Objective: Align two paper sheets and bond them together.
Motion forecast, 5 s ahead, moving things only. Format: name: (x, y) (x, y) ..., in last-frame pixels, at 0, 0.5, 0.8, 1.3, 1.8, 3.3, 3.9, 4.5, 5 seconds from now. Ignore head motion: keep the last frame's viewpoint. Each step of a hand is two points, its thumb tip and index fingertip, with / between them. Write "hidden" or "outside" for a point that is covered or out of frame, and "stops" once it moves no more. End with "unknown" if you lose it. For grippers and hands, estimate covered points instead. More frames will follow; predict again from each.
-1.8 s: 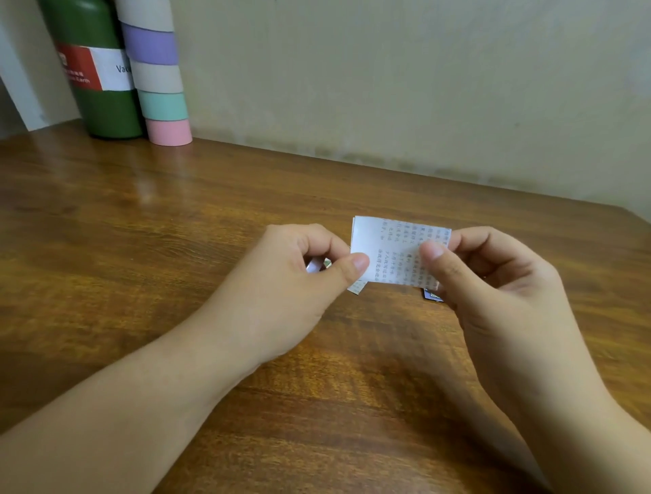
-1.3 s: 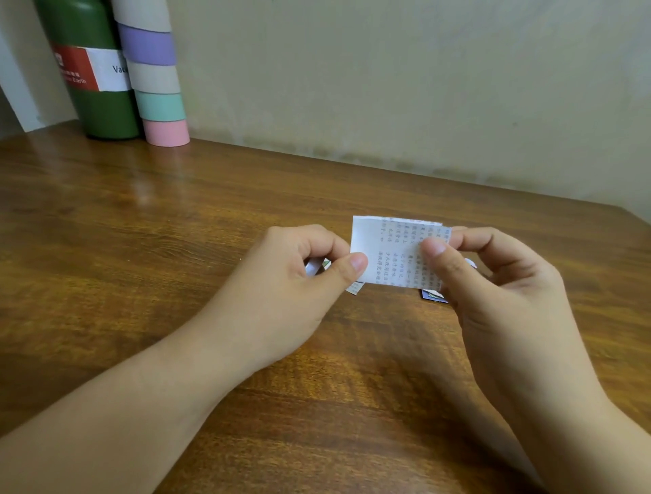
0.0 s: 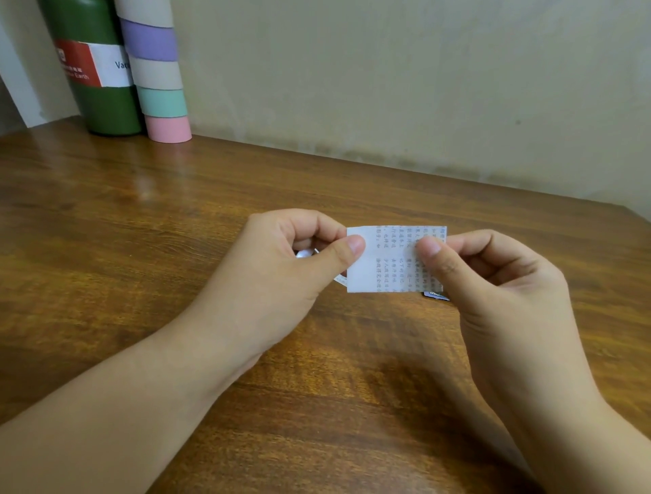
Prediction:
bonded paper sheets with green picture: (395, 260) (392, 258) (394, 259) (388, 286) (386, 270) (386, 286) (390, 266) (378, 285) (365, 343)
white tape roll: (307, 255) (303, 253) (303, 254) (314, 250) (311, 259) (311, 260) hidden hidden (258, 283)
left hand: (363, 236)/(361, 254) (362, 235)/(358, 251) (361, 239)/(360, 255) (392, 272)/(367, 288) (404, 266)/(375, 279) (394, 258)/(379, 265) (368, 239)/(370, 252) (349, 264)/(344, 281) (355, 324)/(336, 325)
right hand: (426, 241)/(427, 256) (421, 246)/(430, 265) (433, 246)/(436, 266) (404, 262)/(422, 278) (416, 256)/(418, 270) (381, 273)/(394, 275) (414, 249)/(433, 269) (398, 273)/(420, 231) (367, 323)/(380, 327)

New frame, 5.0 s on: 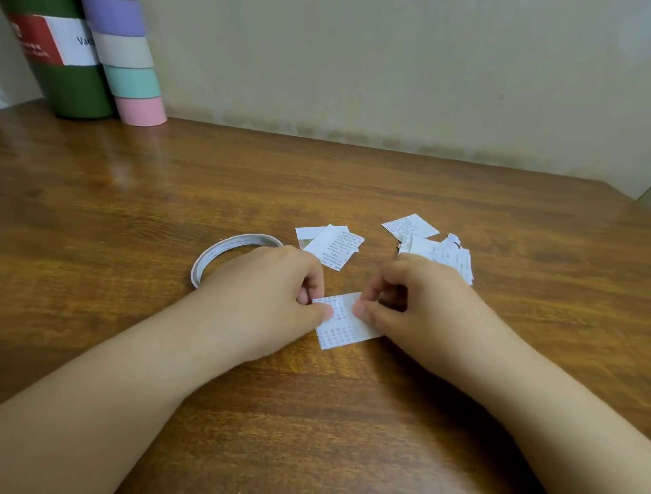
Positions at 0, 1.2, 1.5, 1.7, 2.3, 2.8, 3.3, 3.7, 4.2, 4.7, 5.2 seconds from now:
bonded paper sheets with green picture: (346, 321) (375, 240) (364, 209) (367, 210) (367, 214) (385, 225) (375, 226) (362, 221) (397, 193) (352, 289) (330, 329)
white tape roll: (236, 265) (259, 182) hidden hidden hidden (292, 237) (288, 235) (285, 233) (280, 230) (237, 252) (237, 262)
left hand: (336, 303)/(317, 304) (354, 251)/(372, 243) (360, 216)/(339, 237) (347, 207)/(342, 234) (345, 210)/(332, 234) (373, 228)/(357, 249) (364, 213)/(354, 237) (332, 208)/(340, 239) (371, 238)/(362, 215) (347, 276)/(322, 294) (330, 289)/(316, 299)
right hand: (348, 301)/(361, 304) (399, 239)/(407, 274) (394, 211)/(387, 237) (399, 211)/(394, 251) (395, 212)/(382, 241) (361, 230)/(360, 239) (400, 200)/(392, 223) (391, 193)/(379, 232) (411, 211)/(402, 219) (361, 270)/(374, 306) (321, 308)/(333, 310)

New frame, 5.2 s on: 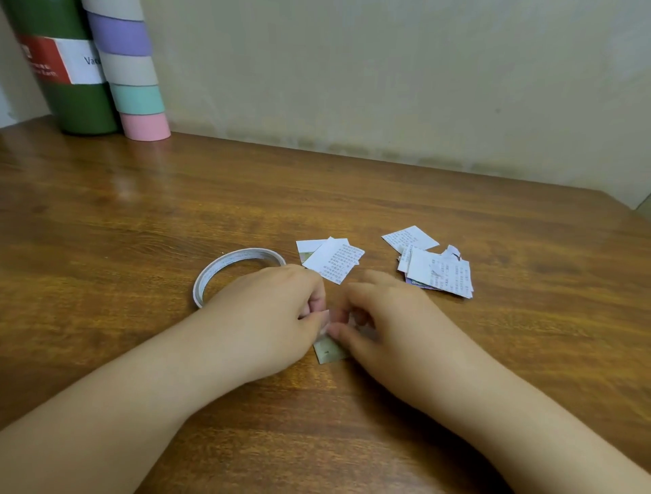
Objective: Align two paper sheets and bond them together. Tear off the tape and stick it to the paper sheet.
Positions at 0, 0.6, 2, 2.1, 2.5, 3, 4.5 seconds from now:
bonded paper sheets with green picture: (331, 344) (341, 335) (434, 275) stops
white tape roll: (239, 277) (238, 277) (325, 252) (330, 255) (343, 265) (340, 237) (310, 266)
left hand: (331, 302)/(317, 313) (333, 305)/(316, 315) (311, 256)/(343, 233) (315, 264)/(342, 241) (344, 268)/(360, 242) (358, 260)/(364, 286) (352, 259)/(339, 286)
right hand: (322, 322)/(334, 325) (336, 309)/(343, 316) (436, 244)/(439, 222) (389, 249)/(386, 223) (369, 270)/(356, 254) (372, 252)/(368, 226) (347, 269)/(351, 271)

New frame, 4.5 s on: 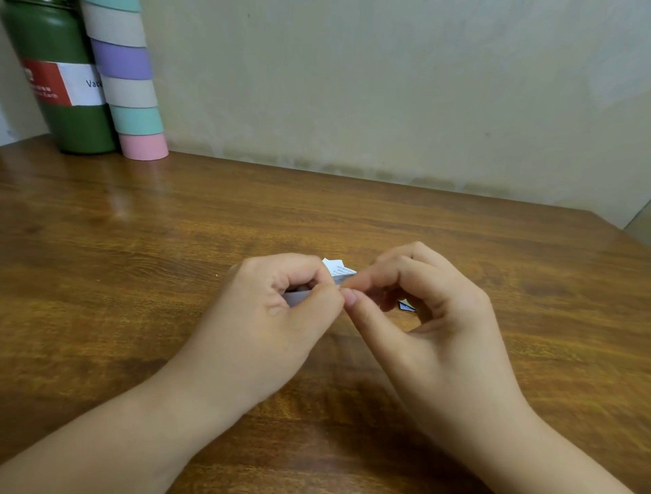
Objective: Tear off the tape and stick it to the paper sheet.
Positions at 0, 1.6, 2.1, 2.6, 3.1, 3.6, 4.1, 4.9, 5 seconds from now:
white tape roll: (303, 294) (314, 299) (305, 286) (297, 271) (325, 270) (339, 266) (328, 269) stops
small piece of tape: hidden hidden hidden (333, 221) (378, 263) stops
left hand: (345, 290)/(333, 315) (315, 289)/(360, 268) unknown

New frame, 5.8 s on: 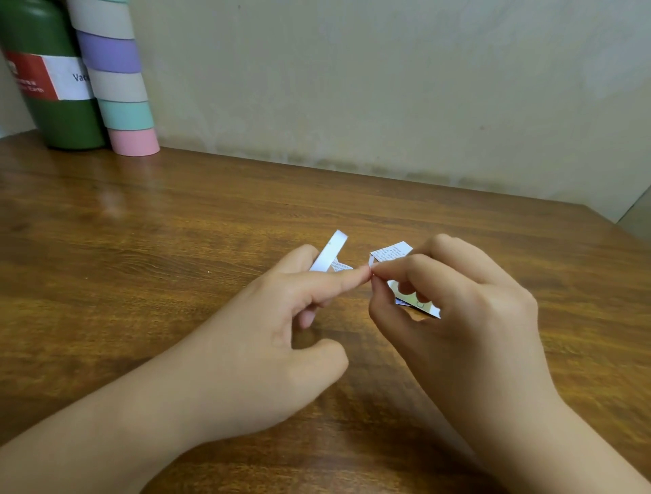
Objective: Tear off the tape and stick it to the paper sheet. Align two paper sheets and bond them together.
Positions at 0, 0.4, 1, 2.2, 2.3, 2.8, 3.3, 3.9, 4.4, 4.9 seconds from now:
white tape roll: (328, 255) (321, 261) (325, 263) (276, 234) (269, 232) (250, 223) (227, 215) (234, 219) (276, 238) (287, 248)
small piece of tape: (371, 263) (372, 264) (374, 262) (325, 252) (317, 250) (299, 247) (279, 236) (287, 238) (332, 271) (337, 282)
paper sheet with printed text: (322, 280) (322, 280) (322, 280) (322, 280) (322, 280) (322, 280) (318, 276) (334, 324) (338, 337) (338, 337)
left hand: (338, 349)/(408, 266) (342, 353)/(409, 267) (339, 360)/(413, 272) (300, 276)/(339, 256) (304, 265)/(332, 256) (279, 248)/(307, 251) (258, 241)/(286, 240) (268, 247)/(298, 241) (309, 289)/(347, 284) (316, 302)/(356, 289)
right hand: (385, 268)/(385, 278) (382, 277)/(380, 281) (384, 269)/(384, 272) (453, 255)/(445, 268) (450, 261)/(445, 272) (487, 268)/(457, 253) (314, 275)/(338, 258) (354, 297)/(374, 309) (338, 277)/(316, 257) (338, 282)/(335, 291)

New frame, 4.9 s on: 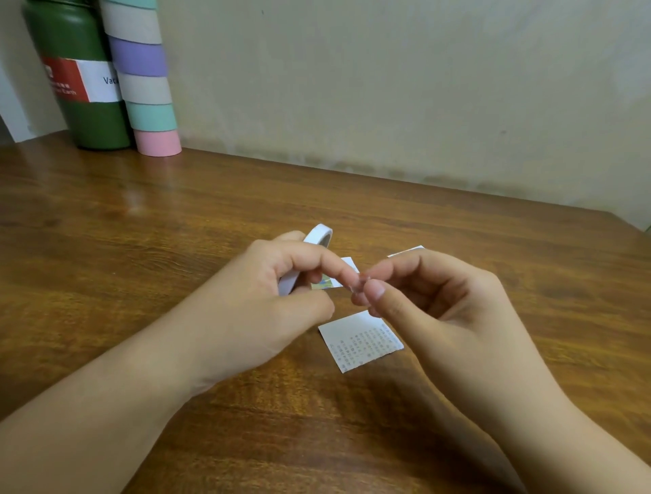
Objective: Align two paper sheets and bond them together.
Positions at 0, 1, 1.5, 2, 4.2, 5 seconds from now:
white tape roll: (310, 250) (279, 274) (279, 276) (286, 278) (272, 285) (258, 273)
small piece of tape: (359, 285) (358, 329) (353, 333) (355, 335) hidden hidden
paper sheet with printed text: (360, 341) (354, 343) (356, 343) (356, 342) (360, 339) (340, 326)
left hand: (337, 304)/(378, 292) (316, 325)/(348, 334) (315, 327)/(352, 338) (317, 328)/(361, 334) (308, 331)/(355, 339) (304, 299)/(342, 291)
right hand: (361, 285)/(358, 294) (386, 307)/(356, 335) (376, 309)/(348, 336) (377, 316)/(351, 331) (390, 342)/(354, 354) (333, 285)/(330, 256)

